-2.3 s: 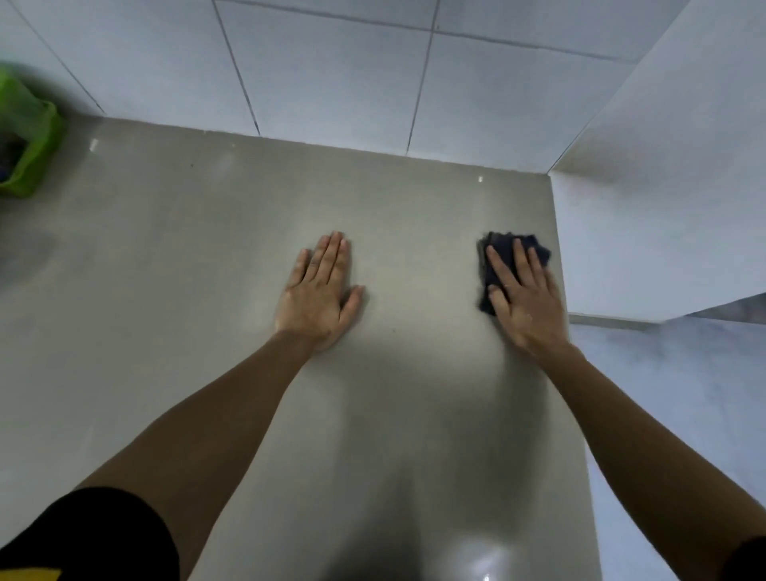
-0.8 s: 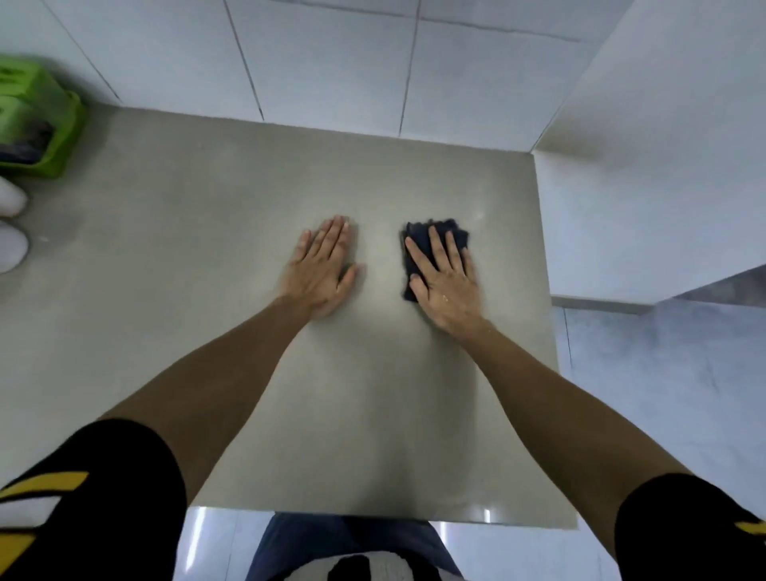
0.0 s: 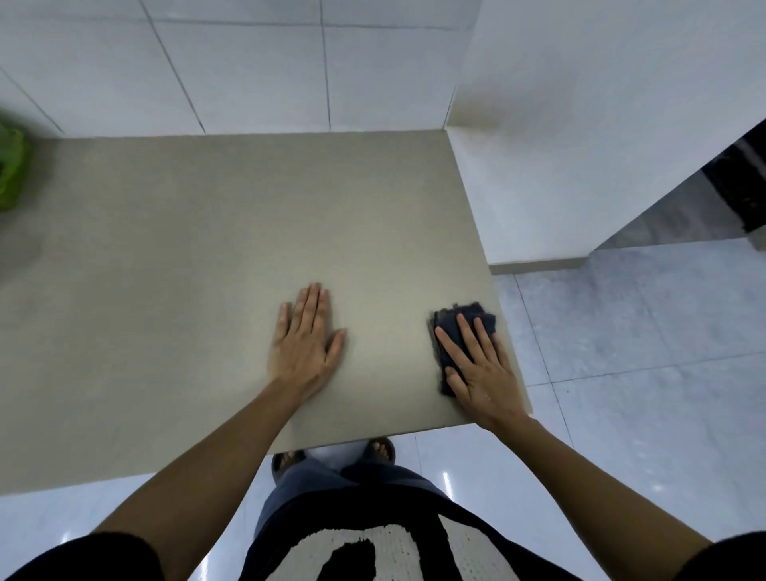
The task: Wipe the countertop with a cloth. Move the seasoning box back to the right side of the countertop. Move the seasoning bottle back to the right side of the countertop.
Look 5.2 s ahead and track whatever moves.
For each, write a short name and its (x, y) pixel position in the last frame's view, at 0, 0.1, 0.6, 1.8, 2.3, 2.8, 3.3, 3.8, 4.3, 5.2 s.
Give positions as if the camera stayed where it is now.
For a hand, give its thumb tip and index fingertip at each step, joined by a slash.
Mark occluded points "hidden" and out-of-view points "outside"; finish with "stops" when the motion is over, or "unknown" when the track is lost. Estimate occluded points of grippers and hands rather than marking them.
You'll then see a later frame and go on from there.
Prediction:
green seasoning box with four compartments: (10, 162) (10, 162) (10, 162) (10, 162) outside (12, 148) (94, 151) (88, 148) (68, 137) (68, 137)
white salt bottle: outside outside outside outside outside outside outside outside outside (62, 208)
left hand: (339, 328)/(319, 290) (339, 328)/(319, 290) (263, 296)/(253, 261) outside outside outside (31, 132)/(46, 143) (37, 128)/(47, 144) outside outside
right hand: (450, 367)/(444, 328) (451, 366)/(444, 327) (357, 298)/(352, 274) outside/(25, 162) outside/(13, 164) (0, 121)/(46, 142) (101, 133)/(129, 150) (96, 126)/(143, 145) outside outside/(25, 157)

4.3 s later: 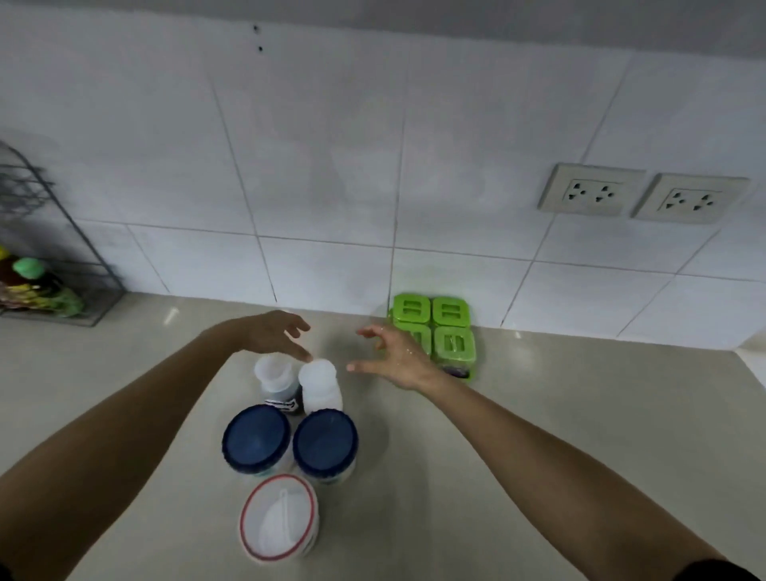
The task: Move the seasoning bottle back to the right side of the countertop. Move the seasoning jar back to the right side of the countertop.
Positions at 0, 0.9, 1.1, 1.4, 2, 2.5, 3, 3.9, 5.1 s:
dark seasoning bottle with white cap: (279, 385) (378, 396) (447, 409) (524, 357) (493, 315) (494, 317) (489, 313) stops
white salt bottle: (320, 386) (432, 404) (505, 402) (561, 359) (523, 323) (521, 322) (519, 316) stops
seasoning jar with blue lid: (257, 442) (257, 442) (257, 442) (257, 442) (257, 442) (257, 442) (263, 442) (273, 441) (566, 340)
seasoning jar with blue lid: (326, 446) (326, 446) (326, 446) (326, 446) (326, 446) (326, 446) (326, 446) (338, 448) (615, 345)
left hand: (315, 358)/(310, 328) (390, 395)/(389, 358) (461, 406)/(460, 371) (530, 357)/(526, 327) (504, 315)/(498, 285) (500, 312)/(501, 285) (400, 350)/(399, 320) (258, 469)/(291, 396) (562, 353)/(577, 314)
right hand: (347, 372)/(359, 335) (433, 402)/(437, 364) (511, 396)/(506, 360) (570, 357)/(564, 326) (532, 320)/(530, 290) (531, 320)/(532, 297) (467, 352)/(464, 326) (343, 485)/(341, 405) (631, 366)/(619, 313)

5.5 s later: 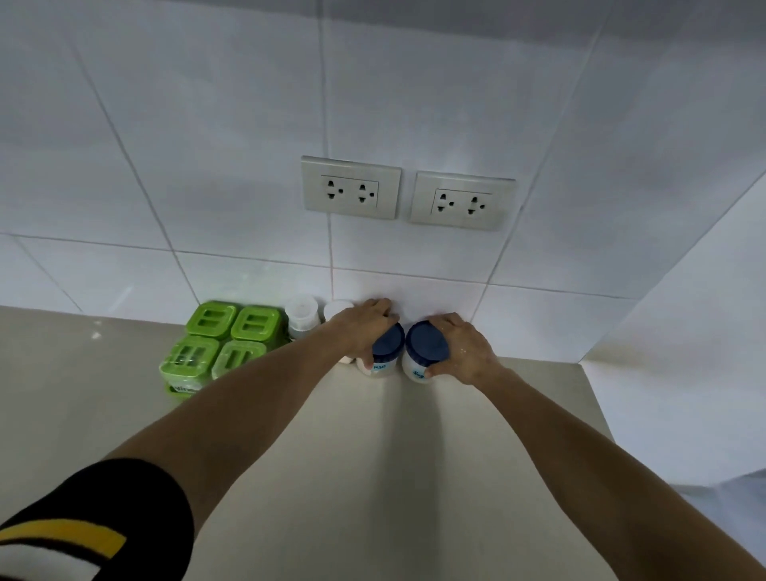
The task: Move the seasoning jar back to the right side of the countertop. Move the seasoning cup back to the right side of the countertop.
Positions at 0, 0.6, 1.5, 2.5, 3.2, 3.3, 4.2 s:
clear seasoning cup with red rim: outside outside outside (7, 552) (434, 446) (458, 426) (476, 352)
left hand: (366, 366)/(389, 322) (372, 358)/(389, 318) outside outside (334, 500)/(317, 438) (358, 481)/(339, 425) (367, 440)/(349, 398)
right hand: (425, 374)/(430, 319) (423, 371)/(430, 322) outside/(75, 526) outside/(13, 503) (414, 476)/(461, 416) (439, 453)/(481, 401) (460, 366)/(511, 333)

